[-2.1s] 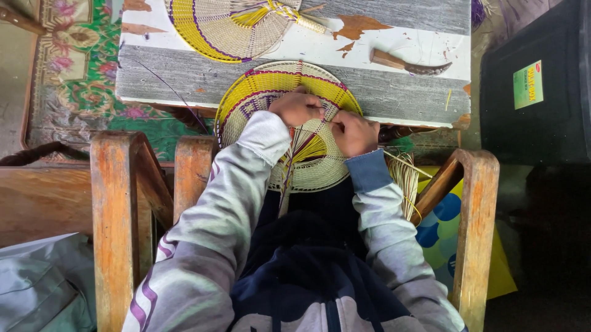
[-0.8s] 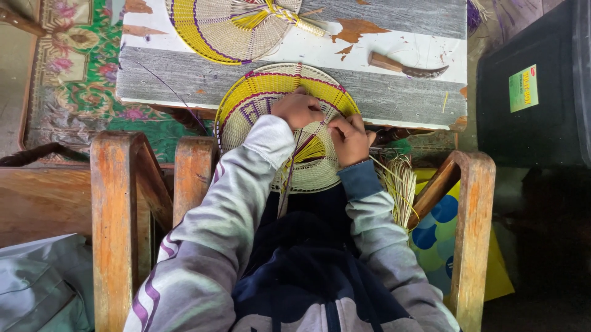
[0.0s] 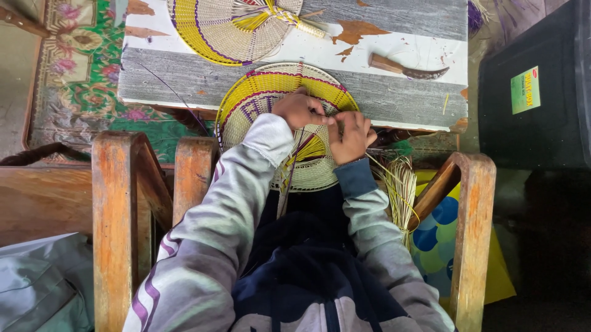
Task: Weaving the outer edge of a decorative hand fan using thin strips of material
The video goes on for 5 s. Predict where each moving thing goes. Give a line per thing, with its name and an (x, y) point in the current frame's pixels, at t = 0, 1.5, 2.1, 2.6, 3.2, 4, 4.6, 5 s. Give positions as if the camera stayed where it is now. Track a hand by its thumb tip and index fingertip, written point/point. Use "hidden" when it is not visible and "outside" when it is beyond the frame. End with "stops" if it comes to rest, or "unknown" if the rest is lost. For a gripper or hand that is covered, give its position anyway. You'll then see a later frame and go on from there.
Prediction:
thin purple weaving strip: hidden (328, 121) (329, 120) (328, 121) (327, 121) (322, 120) (324, 119) (338, 128)
left hand: (328, 117)/(323, 117) (330, 111)/(320, 113) (331, 111)/(326, 114) (325, 117)/(318, 118) (322, 119)/(318, 120) (321, 118)/(315, 107) (326, 98)/(317, 104) (319, 100)/(316, 102)
right hand: (331, 117)/(337, 122) (340, 135)/(346, 132) (337, 134)/(336, 130) (338, 133)/(336, 129) (342, 134)/(340, 129) (355, 126)/(354, 122) (325, 124)/(330, 121) (346, 135)/(355, 135)

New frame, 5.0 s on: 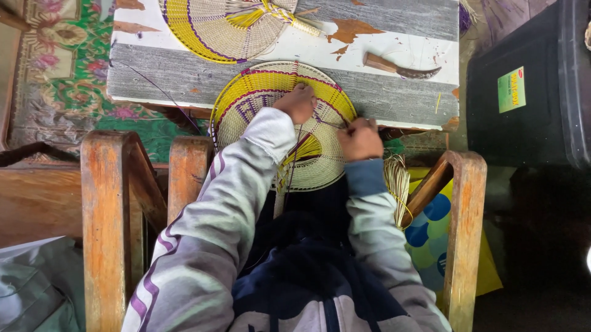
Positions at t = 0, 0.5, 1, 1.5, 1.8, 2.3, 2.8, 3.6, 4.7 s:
thin purple weaving strip: (332, 125) (327, 122) (333, 126) (352, 136) (322, 101) (321, 103) (318, 107) (337, 109) (337, 110)
small pale weaving stick: (344, 120) (344, 120) (347, 129) (394, 108) (386, 105) (373, 101) (361, 97) hidden hidden
left hand: (313, 97)/(310, 99) (322, 113)/(313, 104) (315, 112)/(312, 103) (315, 113)/(312, 104) (309, 105)/(311, 104) (311, 107)/(312, 103) (323, 102)/(319, 110) (321, 99)/(312, 110) (321, 100)/(312, 110)
right hand: (341, 132)/(349, 132) (335, 125)/(345, 130) (345, 129)/(350, 131) (364, 116)/(352, 121) (333, 108)/(332, 111) (326, 106)/(329, 111) (343, 95)/(350, 100) (335, 126)/(339, 127) (336, 128)/(340, 130)

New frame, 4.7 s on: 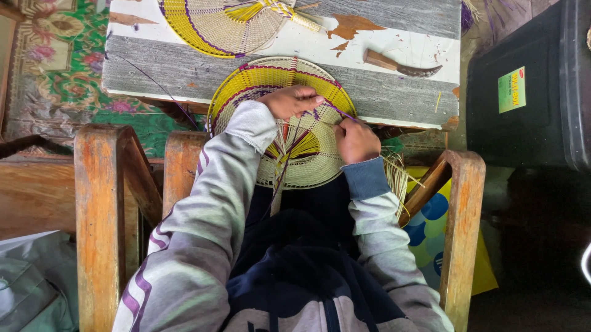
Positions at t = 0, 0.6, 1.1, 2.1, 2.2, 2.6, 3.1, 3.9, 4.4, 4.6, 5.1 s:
thin purple weaving strip: (337, 110) (336, 111) (352, 109) (318, 107) (318, 107) (317, 107) hidden hidden hidden hidden (315, 114)
left hand: (322, 99)/(312, 110) (321, 100)/(312, 110) (348, 103)/(339, 105) (322, 109)/(313, 110) (318, 110)/(315, 109) (317, 113)/(315, 109) (318, 112)/(316, 110) (318, 113)/(314, 112) (319, 114)/(313, 105) (321, 117)/(311, 95) (316, 114)/(314, 112)

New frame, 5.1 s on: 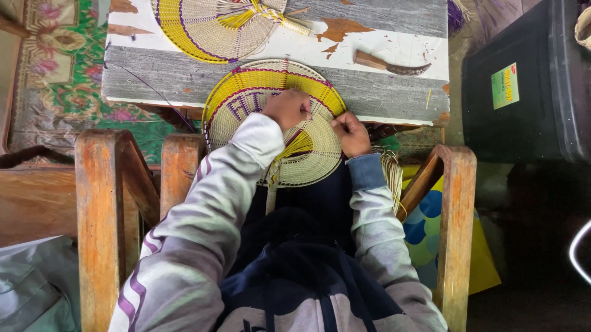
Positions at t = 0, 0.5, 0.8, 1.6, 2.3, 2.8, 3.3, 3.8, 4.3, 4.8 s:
thin purple weaving strip: (308, 114) hidden hidden hidden (313, 122) (329, 130) (327, 133) (328, 135) (336, 139) (323, 130)
small pale weaving stick: hidden hidden hidden hidden hidden (359, 131) (353, 136) (347, 142) (390, 166) (347, 141)
left hand: (310, 115)/(308, 112) (311, 113)/(309, 113) (308, 112)/(310, 113) (308, 116)/(310, 116) (308, 133)/(305, 87) (306, 137)/(300, 79) (316, 125)/(308, 95) (311, 121)/(305, 96) (301, 114)/(306, 97) (298, 107)/(306, 88)
right hand: (333, 120)/(334, 123) (332, 120)/(332, 123) (331, 121)/(332, 123) (331, 121)/(332, 122) (310, 125)/(320, 125) (354, 146)/(361, 147) (333, 144)/(346, 143) (337, 144)/(342, 151) (387, 180)/(397, 169) (343, 144)/(350, 146)

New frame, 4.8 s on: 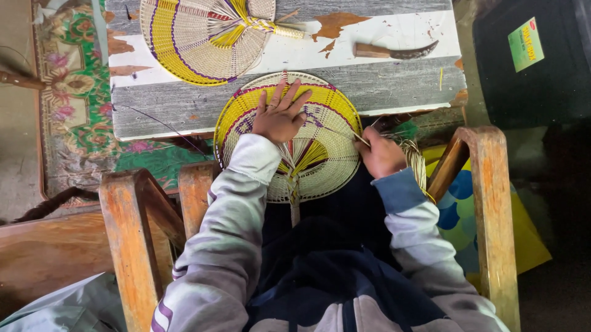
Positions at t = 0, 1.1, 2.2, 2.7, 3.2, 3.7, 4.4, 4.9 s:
thin purple weaving strip: (334, 132) (349, 141) (338, 134) (345, 140) (321, 127) (350, 143) (342, 137) (321, 127)
small pale weaving stick: (361, 139) (382, 156) (370, 137) (380, 147) (343, 126) (393, 150) (375, 141) (333, 127)
right hand: (356, 144)/(364, 144) (388, 165)/(388, 160) (358, 153)/(368, 154) (382, 158)/(387, 158) (332, 130)/(347, 137) (389, 160)/(393, 161) (370, 148)/(373, 151) (324, 129)/(329, 130)

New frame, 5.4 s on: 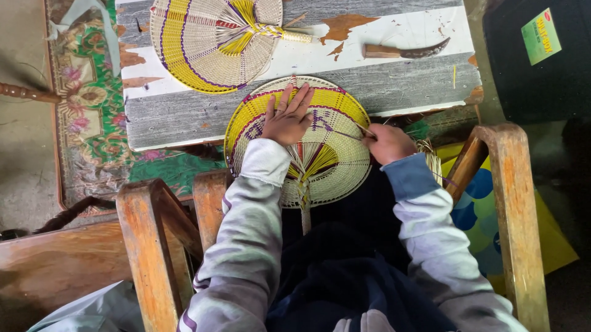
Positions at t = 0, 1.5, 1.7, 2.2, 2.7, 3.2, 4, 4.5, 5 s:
woven yellow and cream fan with purple lettering: (298, 142) (298, 141) (298, 141) (298, 141) (298, 142) (299, 140) (295, 120) stops
thin purple weaving strip: (345, 135) (341, 133) (342, 133) (343, 133) (342, 134) (348, 132) (340, 102) stops
small pale weaving stick: (367, 131) (358, 129) (359, 129) (360, 128) (359, 127) (376, 126) (366, 91) stops
left hand: (311, 116)/(312, 90) (311, 116)/(313, 89) (311, 116)/(313, 90) (310, 116)/(312, 89) (311, 116)/(313, 90) (309, 113)/(310, 86) (318, 96)/(314, 74) (324, 99)/(319, 71) (325, 100)/(319, 72)
right hand: (364, 139)/(366, 140) (351, 136)/(359, 135) (352, 136)/(358, 135) (354, 137)/(357, 134) (355, 137)/(357, 135) (365, 131)/(385, 129) (357, 102)/(363, 100) stops

